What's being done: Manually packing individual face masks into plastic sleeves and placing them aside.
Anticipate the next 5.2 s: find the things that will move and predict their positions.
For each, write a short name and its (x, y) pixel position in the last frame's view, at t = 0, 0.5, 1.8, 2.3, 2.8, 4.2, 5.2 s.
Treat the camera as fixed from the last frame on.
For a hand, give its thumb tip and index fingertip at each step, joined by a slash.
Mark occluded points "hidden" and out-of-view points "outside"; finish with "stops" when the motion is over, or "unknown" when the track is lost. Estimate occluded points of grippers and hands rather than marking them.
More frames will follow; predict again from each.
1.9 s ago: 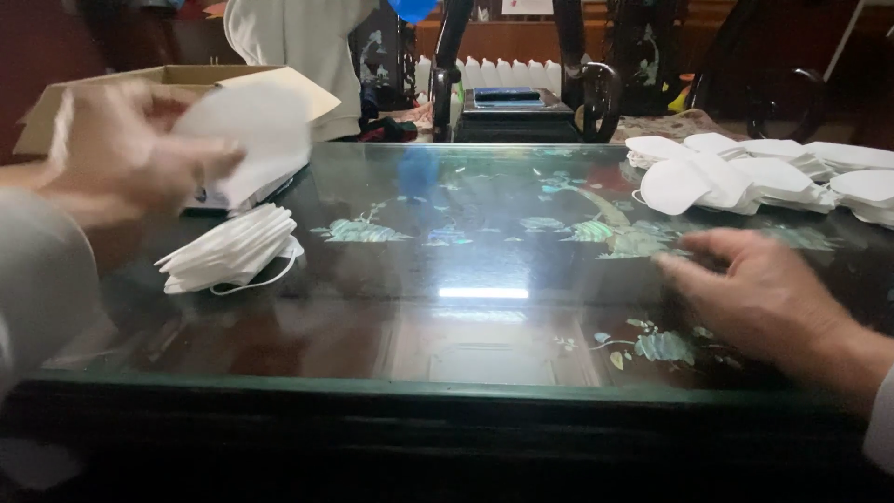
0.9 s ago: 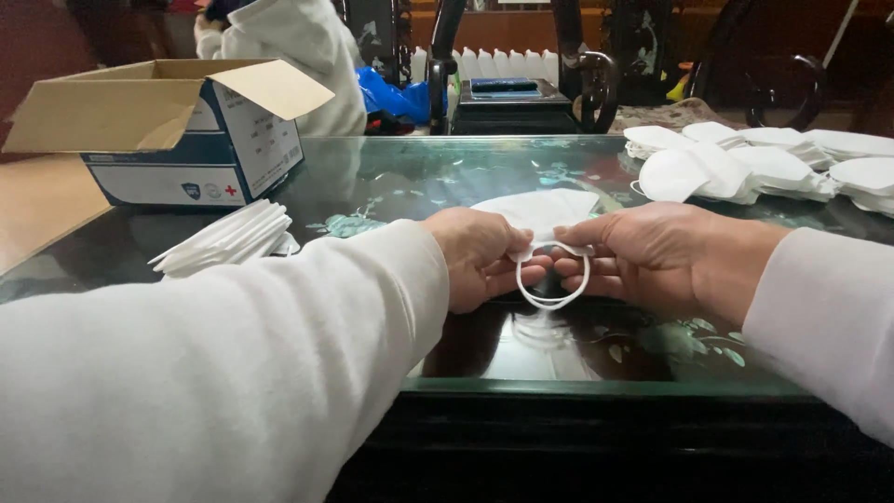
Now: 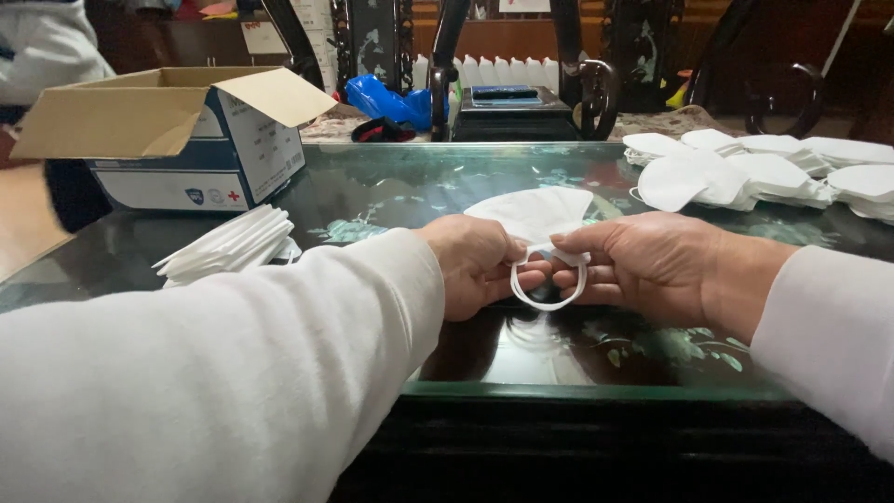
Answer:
white folded face mask: (534, 218) (532, 214) (534, 258) (539, 259) (515, 250) hidden hidden
blue and white plastic mask pouch: hidden hidden hidden hidden (682, 110) (567, 266) (598, 271)
left hand: (524, 250)/(533, 253) (519, 255)/(525, 253) (509, 231)/(514, 259) (516, 233)/(503, 248) (497, 229)/(482, 236) (533, 214)/(561, 232) (526, 272)/(522, 278)

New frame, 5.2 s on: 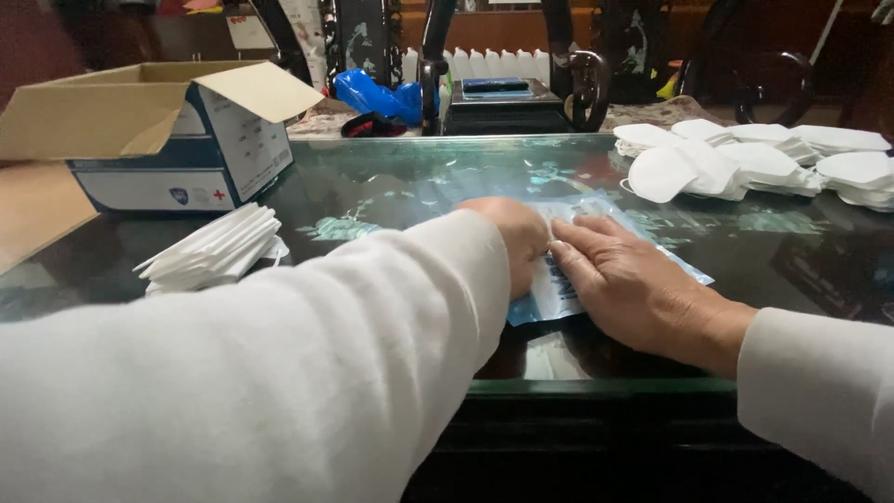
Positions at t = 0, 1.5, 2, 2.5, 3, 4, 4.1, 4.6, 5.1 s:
white folded face mask: hidden hidden (238, 229) (196, 228) (190, 216) (397, 71) (488, 119) (518, 219) (515, 208)
blue and white plastic mask pouch: (587, 263) (702, 259) (741, 262) (737, 259) (739, 259) (735, 281) stops
left hand: (517, 266)/(513, 272) (467, 255)/(475, 273) (252, 242)/(243, 241) (213, 253)/(143, 276) (217, 253)/(137, 198) (361, 86)/(358, 107) (449, 141)/(449, 151) (488, 198)/(481, 222) (502, 240)/(507, 252)
right hand: (554, 243)/(526, 221) (687, 270)/(674, 251) (747, 267)/(731, 246) (744, 264)/(727, 246) (744, 263)/(730, 247) (640, 131)/(650, 154) (579, 72)/(521, 164) (519, 231)/(524, 239) (516, 231)/(529, 236)

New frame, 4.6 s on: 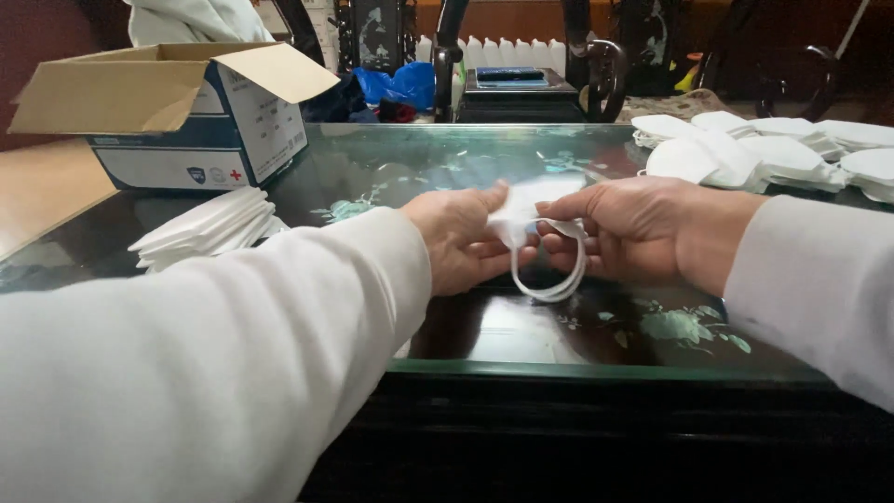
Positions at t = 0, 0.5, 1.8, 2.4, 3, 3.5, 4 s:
white folded face mask: (535, 204) (533, 192) (533, 235) (532, 233) (581, 253) (571, 247) hidden
blue and white plastic mask pouch: (766, 267) (766, 267) (766, 267) (734, 236) (621, 223) (645, 238) (607, 267)
left hand: (506, 182)/(496, 207) (518, 225)/(522, 238) (514, 215)/(521, 224) (518, 219)/(516, 228) (575, 233)/(566, 235) (563, 256)/(544, 251) (566, 262)/(592, 233)
right hand: (536, 216)/(540, 224) (533, 216)/(545, 222) (615, 184)/(617, 181) (723, 250)/(736, 267) (645, 216)/(638, 238) (594, 245)/(595, 265) (602, 214)/(587, 239)

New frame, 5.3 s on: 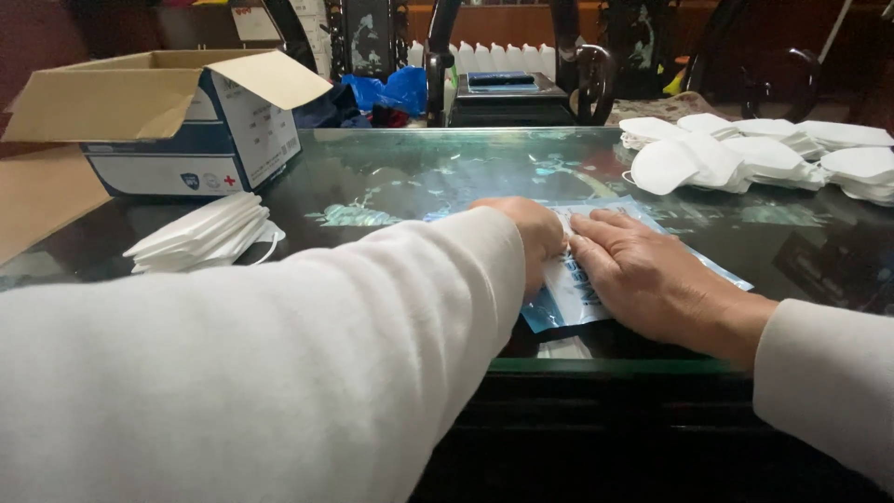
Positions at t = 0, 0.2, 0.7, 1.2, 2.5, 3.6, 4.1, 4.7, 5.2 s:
white folded face mask: hidden hidden hidden hidden (263, 81) (535, 213) (537, 202) (522, 223) (547, 233)
blue and white plastic mask pouch: (594, 268) (589, 269) (781, 260) (787, 256) (804, 237) (804, 237) (804, 237) (804, 237) (776, 243)
left hand: (520, 273)/(550, 267) (518, 235)/(513, 238) (451, 206)/(452, 197) (254, 200)/(228, 201) (216, 67)/(209, 73) (520, 224)/(512, 230) (513, 227)/(513, 233) (450, 164)/(502, 197) (525, 210)/(533, 226)
right hand: (576, 239)/(559, 217) (562, 247)/(551, 229) (791, 250)/(792, 264) (801, 245)/(814, 282) unknown

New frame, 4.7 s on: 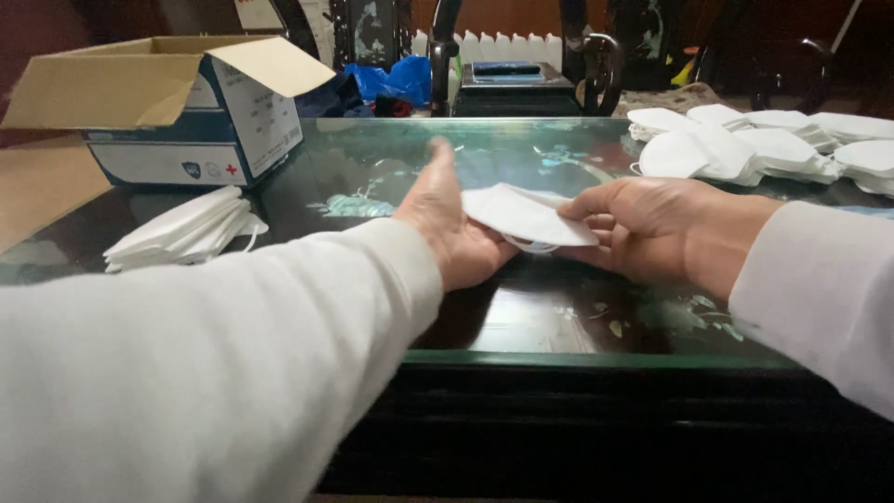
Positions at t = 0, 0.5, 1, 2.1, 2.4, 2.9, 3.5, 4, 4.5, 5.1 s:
white folded face mask: (528, 217) (553, 227) (545, 226) (561, 233) (578, 245) hidden hidden hidden hidden hidden
blue and white plastic mask pouch: (859, 217) (796, 242) (808, 242) (607, 259) (619, 254) (624, 262) (626, 261) (612, 258) (761, 246) (782, 246)
left hand: (454, 155)/(507, 189) (531, 204)/(539, 219) (526, 211)/(522, 216) (547, 207)/(571, 219) (606, 186)/(604, 216) (597, 238)/(578, 252) (552, 276)/(561, 262) (484, 215)/(491, 229) (460, 228)/(469, 213) (211, 231)/(225, 209)
right hand: (559, 214)/(566, 208) (745, 238)/(801, 230) (764, 249)/(796, 261) (592, 201)/(607, 260) (619, 211)/(603, 224) (630, 212)/(625, 200) (623, 227)/(611, 207) (609, 248)/(605, 226) (779, 242)/(774, 231) (794, 239)/(799, 223)

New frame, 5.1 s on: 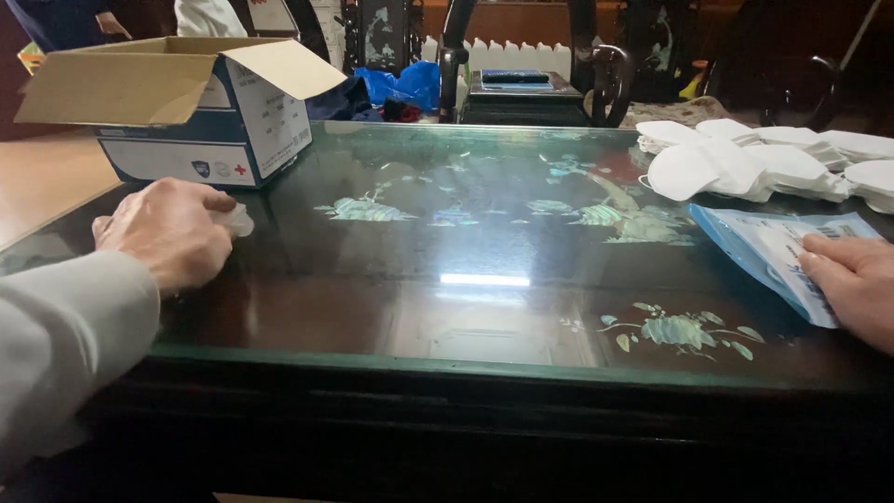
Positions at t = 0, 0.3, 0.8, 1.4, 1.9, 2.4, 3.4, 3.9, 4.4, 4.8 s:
white folded face mask: (192, 211) (196, 209) (193, 207) (223, 125) (454, 121) (539, 187) (545, 191) (537, 220) (548, 227) (610, 214)
blue and white plastic mask pouch: (789, 258) (790, 259) (790, 260) (786, 258) (824, 216) (824, 216) (824, 216) (824, 216) (785, 252) (723, 244)
left hand: (224, 227)/(238, 206) (198, 229)/(140, 241) (203, 220)/(144, 244) (195, 122)/(176, 120) (412, 139)/(408, 151) (529, 196)/(516, 204) (519, 217)/(511, 215) (533, 180)/(512, 210) (535, 216)/(542, 214) (585, 202)/(597, 204)
right hand: (800, 254)/(806, 237) (805, 253)/(808, 240) (804, 252)/(809, 238) (801, 251)/(807, 235) (768, 169)/(797, 161) (548, 209)/(548, 213) (572, 193)/(552, 211) (556, 222)/(564, 210) (734, 255)/(787, 252) (729, 239)/(739, 260)

